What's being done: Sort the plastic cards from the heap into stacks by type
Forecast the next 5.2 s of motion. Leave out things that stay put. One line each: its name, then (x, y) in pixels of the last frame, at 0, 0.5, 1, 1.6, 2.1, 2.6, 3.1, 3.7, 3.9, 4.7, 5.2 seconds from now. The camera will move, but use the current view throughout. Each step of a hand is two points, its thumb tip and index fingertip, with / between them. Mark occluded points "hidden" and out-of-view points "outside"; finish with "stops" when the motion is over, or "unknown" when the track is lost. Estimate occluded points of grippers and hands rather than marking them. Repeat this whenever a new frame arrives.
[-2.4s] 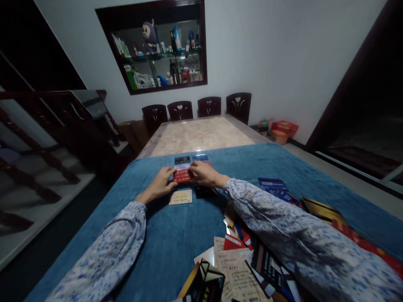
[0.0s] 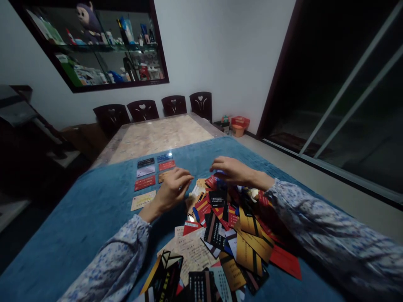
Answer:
black plastic card: (217, 199) (217, 199) (214, 200) (204, 198) (202, 192) (203, 189) (199, 183) (199, 190) (197, 192) (192, 190) (192, 190)
left hand: (190, 181)/(195, 181) (211, 203)/(220, 198) (207, 201)/(212, 199) (193, 200)/(198, 197) (193, 197)/(196, 198) (194, 196)/(197, 191) (193, 189)/(195, 184) (190, 191)/(193, 189) (186, 194)/(189, 194) stops
right hand: (215, 174)/(210, 174) (221, 188)/(217, 188) (218, 196)/(211, 193) (214, 202)/(208, 198) (214, 192)/(212, 195) (215, 189)/(208, 188) (206, 183)/(200, 182) (207, 188)/(199, 187) (211, 192)/(206, 194) (207, 190)/(197, 182) (207, 189)/(197, 182)

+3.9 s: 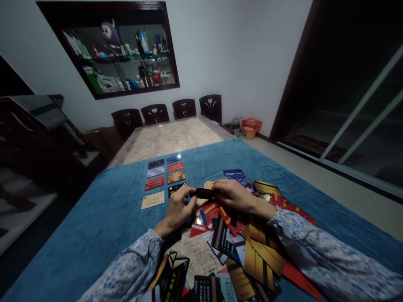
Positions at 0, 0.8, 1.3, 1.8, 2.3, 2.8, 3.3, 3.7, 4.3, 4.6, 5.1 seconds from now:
black plastic card: (205, 194) (199, 192) (200, 192) (201, 190) (201, 189) (183, 183) (158, 167) stops
left hand: (194, 195)/(197, 196) (192, 198)/(195, 194) (193, 198)/(195, 194) (192, 200)/(192, 184) (191, 198)/(193, 182) (175, 192)/(178, 175) (151, 175)/(155, 166) (150, 170)/(153, 163) (152, 171)/(154, 167) stops
right hand: (219, 195)/(214, 197) (215, 192)/(205, 184) (216, 192)/(205, 184) (215, 190)/(205, 181) (216, 190)/(203, 181) (196, 185)/(187, 174) (169, 172)/(165, 164) (163, 166)/(162, 160) (164, 167)/(163, 164) stops

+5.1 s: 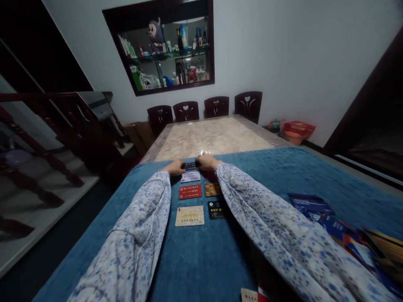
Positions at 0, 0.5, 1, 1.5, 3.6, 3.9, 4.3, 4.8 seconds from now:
blue plastic card: (307, 201) (307, 201) (307, 201) (307, 201) (282, 196) (275, 197) (274, 196) (278, 195)
left hand: (184, 171)/(186, 167) (183, 171)/(184, 171) (181, 166)/(184, 159) (216, 180)/(221, 172) unknown
right hand: (198, 170)/(197, 164) (198, 169)/(196, 164) (204, 164)/(200, 157) (251, 173)/(244, 169) (296, 200)/(283, 198) (292, 200)/(280, 195) (289, 200)/(277, 188) (289, 198)/(283, 198)

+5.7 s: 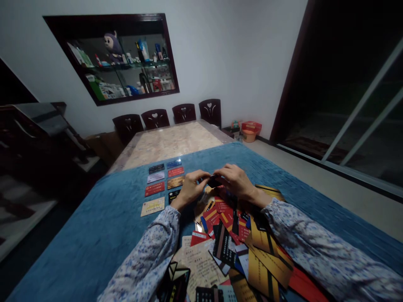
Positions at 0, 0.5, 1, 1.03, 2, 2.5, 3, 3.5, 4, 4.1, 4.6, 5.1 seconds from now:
blue plastic card: (215, 180) (210, 181) (207, 179) (207, 179) (207, 178) (192, 174) (171, 163) stops
left hand: (208, 179)/(211, 179) (201, 181)/(203, 182) (199, 180)/(197, 180) (199, 180)/(197, 180) (197, 186)/(201, 172) (185, 182)/(187, 169) (168, 171)/(170, 162) (168, 170)/(169, 165) (169, 170)/(170, 167) (169, 170)/(170, 167) (169, 170)/(172, 166) (166, 168)/(172, 162)
right hand: (217, 177)/(213, 176) (217, 182)/(212, 177) (214, 185)/(210, 174) (215, 184)/(210, 173) (218, 182)/(210, 170) (204, 178)/(196, 168) (183, 166)/(178, 161) (181, 166)/(178, 163) (182, 166)/(180, 165) (182, 166)/(180, 165) (182, 166)/(180, 164) (185, 164)/(181, 160)

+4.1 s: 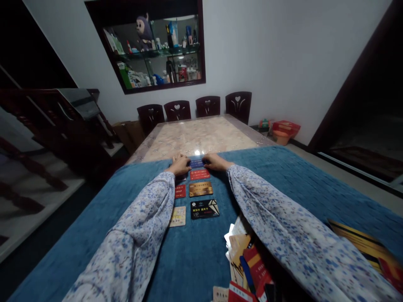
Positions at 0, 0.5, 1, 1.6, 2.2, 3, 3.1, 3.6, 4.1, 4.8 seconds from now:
red plastic card: hidden hidden hidden hidden hidden (233, 258) (233, 257) (223, 252) (220, 237) (223, 236)
left hand: (190, 168)/(191, 165) (190, 168)/(194, 163) (188, 166)/(195, 159) (223, 229)/(244, 220) (243, 270)/(268, 266) (234, 287)/(235, 261) (233, 281)/(233, 261) (212, 258)/(221, 262) (203, 242)/(216, 241) (211, 243)/(216, 235)
right hand: (205, 166)/(203, 164) (206, 166)/(203, 163) (211, 164)/(205, 158) (251, 203)/(241, 197) (273, 260)/(260, 257) (247, 267)/(230, 259) (244, 265)/(230, 261) (237, 249)/(230, 253) (240, 238)/(233, 240) (230, 237)/(222, 233)

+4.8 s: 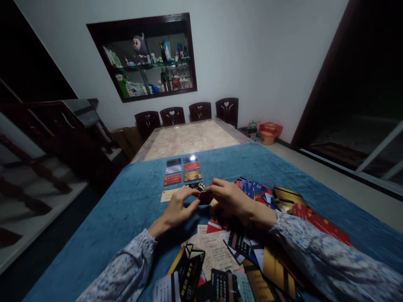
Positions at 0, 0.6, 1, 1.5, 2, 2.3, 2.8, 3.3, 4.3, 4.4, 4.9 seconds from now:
red plastic card: (205, 197) (194, 203) (193, 206) (192, 204) (189, 201) (190, 196) (182, 183) (173, 177) (173, 181) stops
left hand: (198, 201)/(201, 197) (185, 206)/(189, 205) (183, 210)/(187, 209) (181, 208)/(186, 203) (179, 206)/(184, 198) (180, 204)/(184, 191) (173, 190)/(177, 176) (166, 184)/(170, 175) (167, 186)/(170, 183) stops
right hand: (210, 197)/(205, 195) (202, 203)/(194, 199) (206, 203)/(200, 203) (203, 204)/(193, 198) (203, 200)/(193, 194) (204, 197)/(195, 190) (193, 185)/(185, 177) (182, 181)/(180, 174) (182, 183)/(181, 180) stops

